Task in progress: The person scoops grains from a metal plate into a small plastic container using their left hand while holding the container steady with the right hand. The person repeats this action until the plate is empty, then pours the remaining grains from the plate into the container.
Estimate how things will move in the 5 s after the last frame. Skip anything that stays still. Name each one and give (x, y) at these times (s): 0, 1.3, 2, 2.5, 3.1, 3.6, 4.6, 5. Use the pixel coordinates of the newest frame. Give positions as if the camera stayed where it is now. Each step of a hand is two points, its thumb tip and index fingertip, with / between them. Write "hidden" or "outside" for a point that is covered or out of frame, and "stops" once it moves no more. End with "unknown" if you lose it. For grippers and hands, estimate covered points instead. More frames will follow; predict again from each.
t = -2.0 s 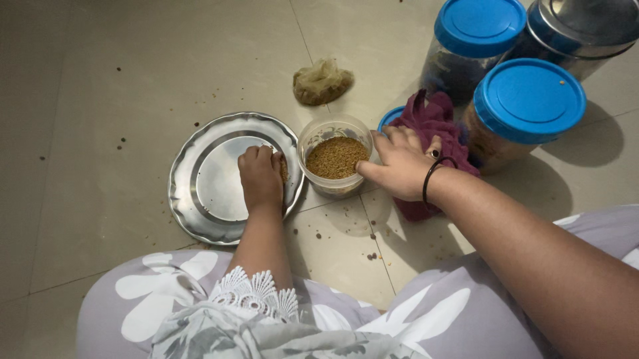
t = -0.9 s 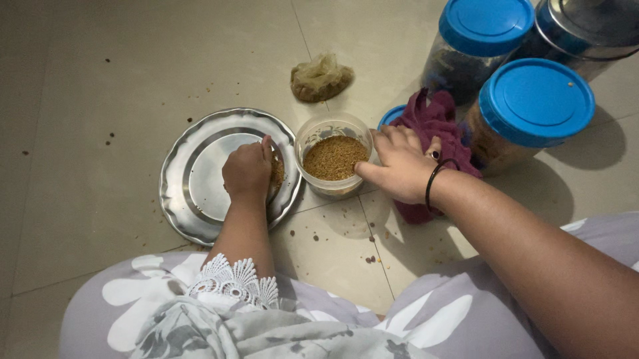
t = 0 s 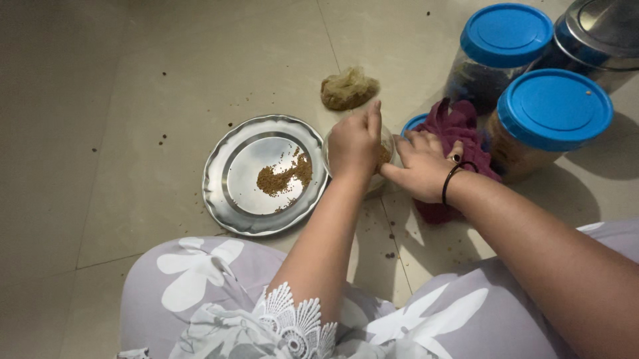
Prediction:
small heap of brown grains: (284, 177) (289, 171) (299, 160) (300, 161) (292, 170) stops
left hand: (379, 101)/(374, 125) (316, 159)/(258, 166) (292, 143)/(286, 135) (301, 135)/(292, 149) (267, 123)/(279, 144) (361, 103)/(363, 122) (318, 145)/(311, 140) (284, 185)/(226, 176)
right hand: (384, 172)/(399, 137) (382, 171)/(399, 137) (385, 172)/(402, 136) (383, 172)/(399, 136) (380, 172)/(400, 137) (381, 172)/(395, 134) (379, 176)/(395, 132) (374, 195)/(373, 143)

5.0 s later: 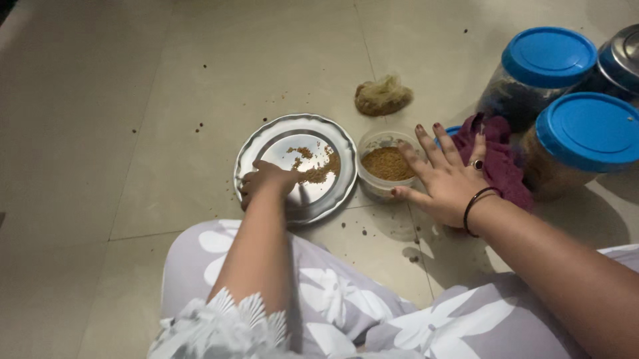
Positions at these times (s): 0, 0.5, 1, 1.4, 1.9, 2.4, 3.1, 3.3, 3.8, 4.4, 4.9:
round steel plate: (296, 170) (299, 169) (264, 138) (275, 94) (364, 107) (376, 93) (385, 73) (384, 71) (390, 62) (396, 59) (305, 56)
small heap of brown grains: (316, 168) (319, 168) (284, 131) (298, 92) (386, 116) (398, 107) (404, 113) (391, 133) hidden hidden hidden
left hand: (307, 177)/(251, 164) (249, 176)/(232, 189) (227, 173)/(226, 173) (230, 136)/(224, 132) (303, 133)/(297, 130) (305, 114)/(311, 123) (340, 121)/(332, 108) (334, 119)/(328, 108) (331, 118)/(331, 107) (330, 120)/(332, 110) (276, 112)/(280, 107)
right hand: (397, 193)/(400, 142) (404, 199)/(408, 144) (407, 196)/(419, 143) (404, 176)/(423, 129) (442, 113)/(426, 122) (453, 120)/(450, 123) (436, 113)/(446, 106) (429, 112)/(438, 103) (429, 119)/(437, 102) (429, 117)/(439, 103) (461, 97)/(462, 85)

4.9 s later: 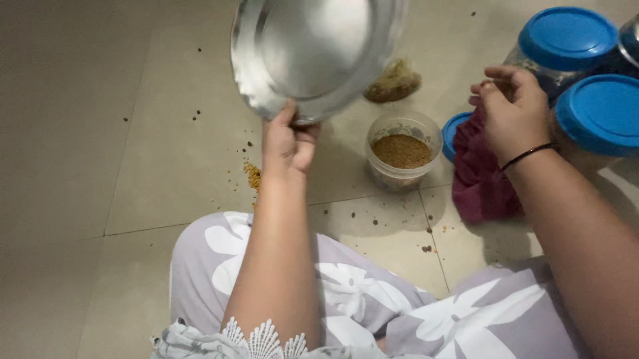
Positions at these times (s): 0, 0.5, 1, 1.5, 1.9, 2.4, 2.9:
round steel plate: (318, 40) (265, 129) (259, 137) (264, 145) stops
left hand: (289, 99)/(292, 94) (273, 163)/(260, 167) (274, 169)/(257, 184) (276, 170)/(258, 197) (373, 121)/(337, 91) (399, 139)/(383, 103) (381, 141)/(379, 115)
right hand: (486, 81)/(487, 68) (469, 134)/(490, 115) (411, 171)/(445, 127) (410, 169)/(444, 128) (420, 158)/(443, 119) (432, 125)/(442, 119) (310, 96)/(318, 52)

